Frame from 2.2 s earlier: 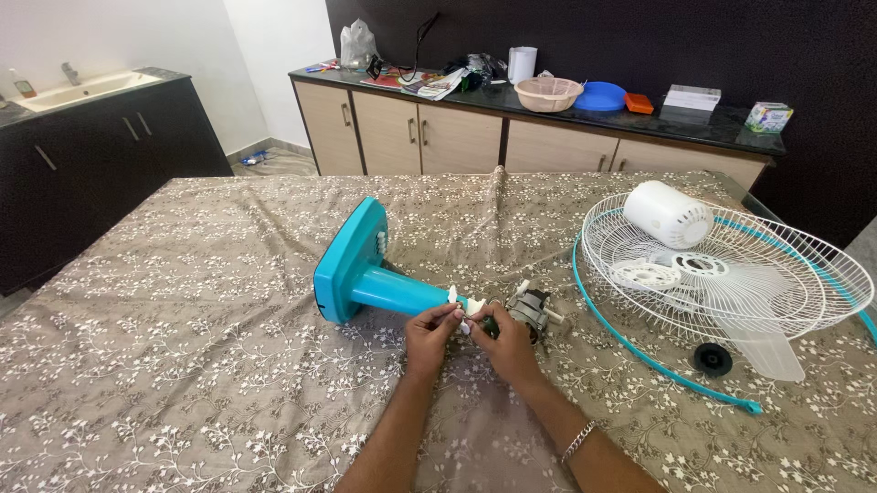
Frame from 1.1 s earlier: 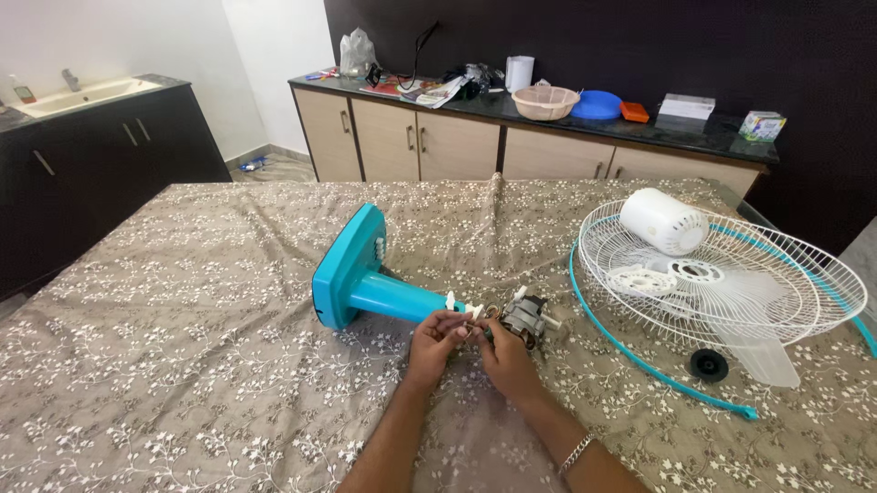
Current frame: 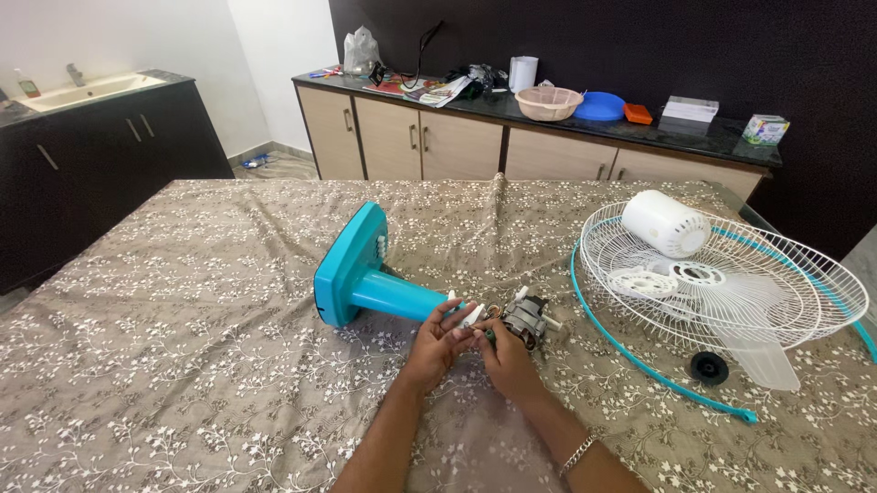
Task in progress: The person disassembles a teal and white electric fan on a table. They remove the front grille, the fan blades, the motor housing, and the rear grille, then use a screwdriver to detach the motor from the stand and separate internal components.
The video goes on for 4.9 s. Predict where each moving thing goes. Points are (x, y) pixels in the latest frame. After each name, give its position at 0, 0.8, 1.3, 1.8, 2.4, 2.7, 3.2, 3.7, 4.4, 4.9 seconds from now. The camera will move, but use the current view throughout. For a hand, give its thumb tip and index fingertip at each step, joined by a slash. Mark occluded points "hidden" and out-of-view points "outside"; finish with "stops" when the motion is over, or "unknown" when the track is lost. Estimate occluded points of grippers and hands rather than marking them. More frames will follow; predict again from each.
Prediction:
left hand: (463, 331)/(458, 300) (463, 334)/(457, 300) (457, 326)/(453, 305) (458, 327)/(448, 308) (464, 327)/(471, 316) (461, 325)/(468, 321) (465, 329)/(468, 314) (463, 326)/(468, 315) (463, 327)/(458, 319) (463, 327)/(457, 318)

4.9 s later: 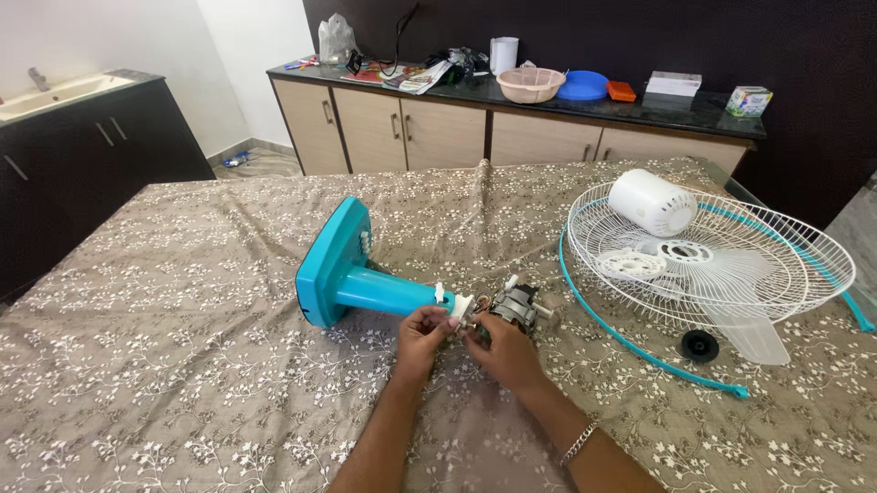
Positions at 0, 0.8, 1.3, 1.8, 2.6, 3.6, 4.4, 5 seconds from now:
left hand: (452, 322)/(446, 314) (449, 320)/(437, 313) (454, 319)/(458, 308) (449, 314)/(455, 328) (456, 322)/(456, 327) (452, 323)/(453, 334) (452, 319)/(457, 341) (457, 323)/(465, 339)

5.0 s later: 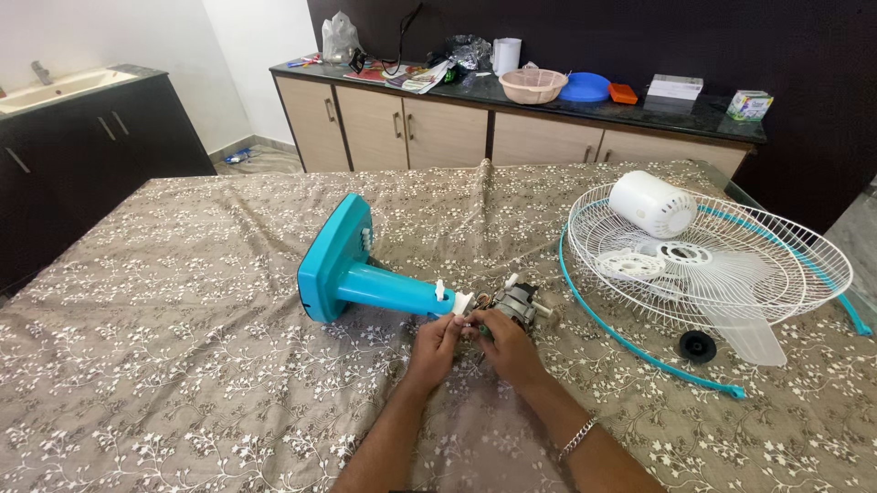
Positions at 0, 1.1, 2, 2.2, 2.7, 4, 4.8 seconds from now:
green-handled screwdriver: (484, 331) (498, 324) (609, 310) (605, 303) (585, 307) (446, 303) (436, 303)
left hand: (458, 318)/(466, 334) (445, 312)/(453, 333) (409, 300)/(423, 318) (403, 298)/(408, 310) (402, 299)/(388, 309) (422, 299)/(435, 295) (397, 294)/(426, 288)
right hand: (470, 332)/(472, 318) (483, 319)/(484, 311) (598, 309)/(599, 312) (589, 302)/(593, 305) (570, 307)/(575, 304) (435, 313)/(442, 295) (433, 306)/(424, 295)

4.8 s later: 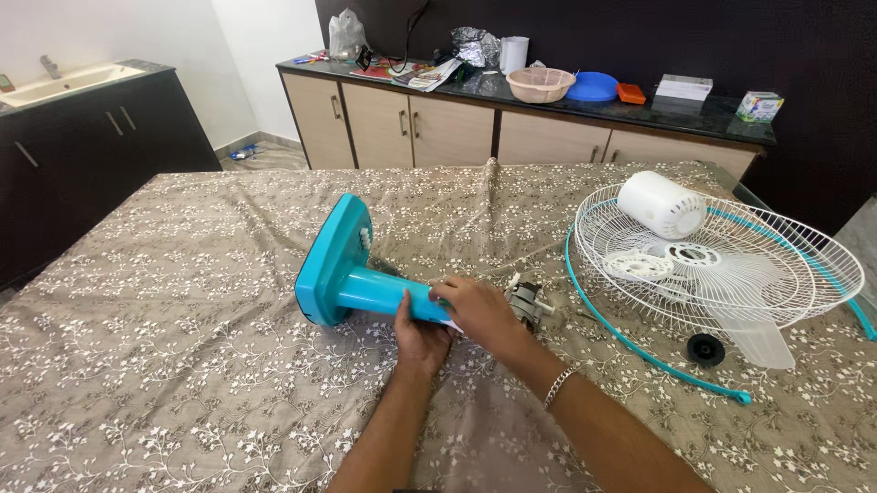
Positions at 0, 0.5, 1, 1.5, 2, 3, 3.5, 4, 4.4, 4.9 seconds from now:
teal fan stand: (352, 281) (354, 265) (346, 272) (345, 277) (346, 272) (343, 278) (349, 269) (342, 267) stops
right hand: (439, 305)/(431, 293) (432, 310)/(447, 287) (447, 310)/(434, 308) (446, 316)/(430, 308) (442, 315)/(428, 310) (438, 329)/(428, 318) (446, 320)/(433, 314) (442, 308)/(422, 298) (435, 318)/(431, 305) (436, 315)/(426, 309)

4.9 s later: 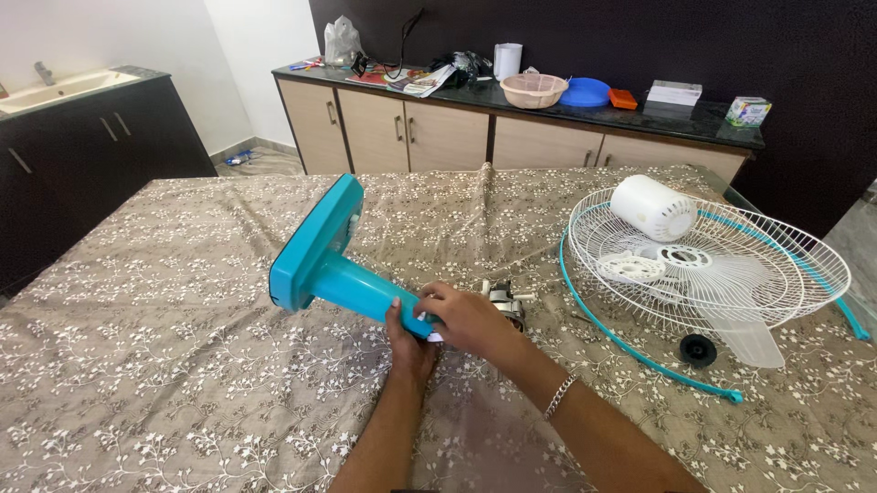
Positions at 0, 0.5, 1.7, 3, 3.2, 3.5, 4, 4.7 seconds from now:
teal fan stand: (333, 268) (345, 263) (346, 264) (342, 284) (347, 286) (343, 290) (295, 283) (294, 284)
green-handled screwdriver: (429, 318) (431, 315) (435, 322) (580, 296) (564, 296) (543, 301) stops
white wing knob bolt: hidden hidden (423, 304) (569, 303) hidden hidden hidden (575, 304)
left hand: (393, 302)/(419, 296) (402, 304)/(425, 297) (401, 301)/(426, 298) (418, 299)/(419, 300) (427, 297)/(424, 299) (421, 299)/(402, 297) (361, 294)/(345, 299) (468, 299)/(450, 291)
right hand: (431, 320)/(420, 315) (436, 320)/(425, 314) (430, 330)/(424, 321) (562, 303)/(575, 289) (538, 300)/(551, 292) (522, 300)/(533, 298) (532, 301)/(543, 290) (526, 302)/(534, 297)

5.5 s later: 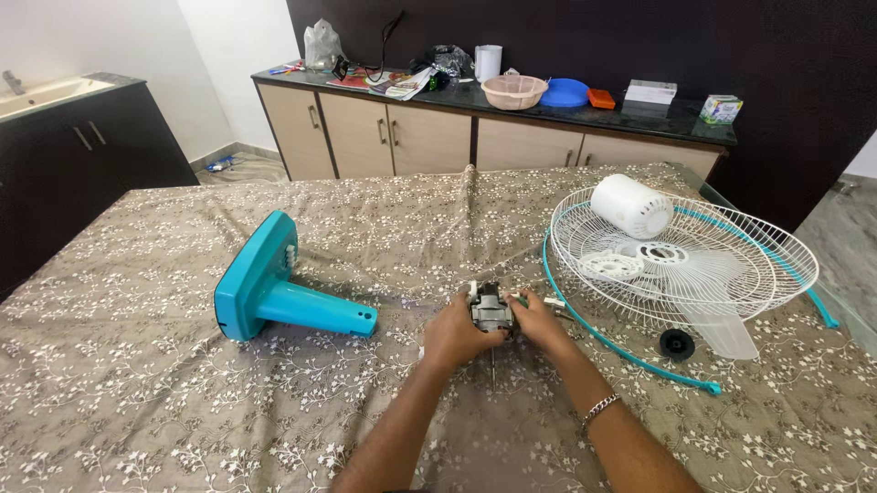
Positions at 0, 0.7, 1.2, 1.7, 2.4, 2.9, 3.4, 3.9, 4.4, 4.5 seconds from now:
metal fan motor with white bracket: (491, 310) (490, 312) (485, 303) (466, 306) (480, 310) (493, 310) (476, 297) stops
green-handled screwdriver: (521, 300) (525, 302) (517, 305) (503, 302) hidden hidden (554, 299) (484, 327) (509, 340) (519, 342)
left hand: (500, 340)/(463, 295) (467, 361)/(494, 286) (453, 317)/(491, 297) (453, 330)/(405, 288) (473, 336)/(464, 293) (493, 343)/(487, 283) (484, 325)/(472, 276) stops
right hand: (507, 295)/(518, 294) (504, 314)/(507, 286) (494, 319)/(503, 280) (490, 318)/(486, 278) (500, 321)/(494, 281) (508, 322)/(501, 284) (559, 286)/(539, 301) (490, 342)/(489, 317) (515, 321)/(501, 329) (515, 316)/(504, 331)

